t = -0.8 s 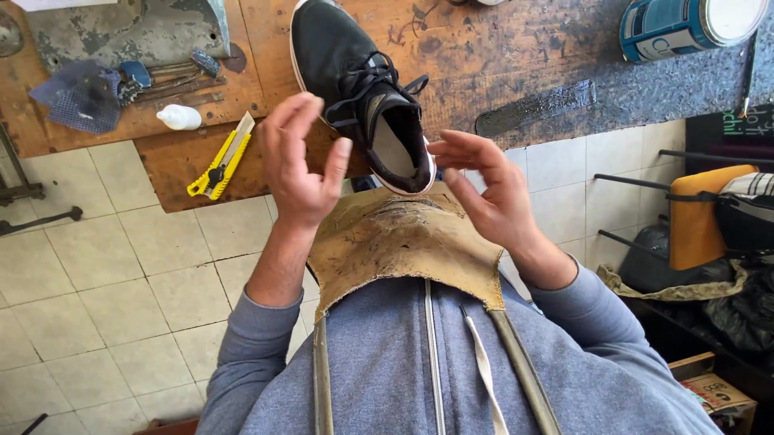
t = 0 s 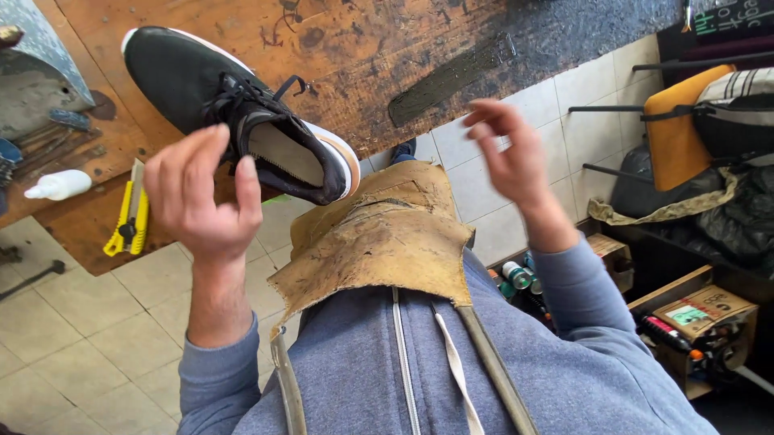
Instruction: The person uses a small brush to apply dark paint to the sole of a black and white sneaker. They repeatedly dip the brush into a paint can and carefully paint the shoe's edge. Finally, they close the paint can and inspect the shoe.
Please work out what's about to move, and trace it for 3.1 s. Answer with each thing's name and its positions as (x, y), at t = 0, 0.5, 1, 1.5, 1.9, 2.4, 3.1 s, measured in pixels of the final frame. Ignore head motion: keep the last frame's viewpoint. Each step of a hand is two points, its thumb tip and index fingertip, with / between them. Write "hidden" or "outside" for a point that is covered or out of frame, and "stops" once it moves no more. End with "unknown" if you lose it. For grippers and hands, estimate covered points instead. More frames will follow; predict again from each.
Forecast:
black rubber strip: (450, 80) (450, 80) (452, 79) (458, 79) (466, 86) (456, 94) (457, 94)
left hand: (252, 162)/(233, 135) (412, 151)/(399, 112) (408, 130)/(383, 101) (412, 124)/(399, 113) (413, 145)/(411, 142) (409, 153)/(402, 152) (411, 145)/(404, 141)
right hand: (472, 129)/(468, 105) (553, 56)/(548, 11) (558, 30)/outside (558, 33)/(546, 4) (560, 30)/(545, 7) (557, 37)/(540, 16) (554, 40)/(538, 20)

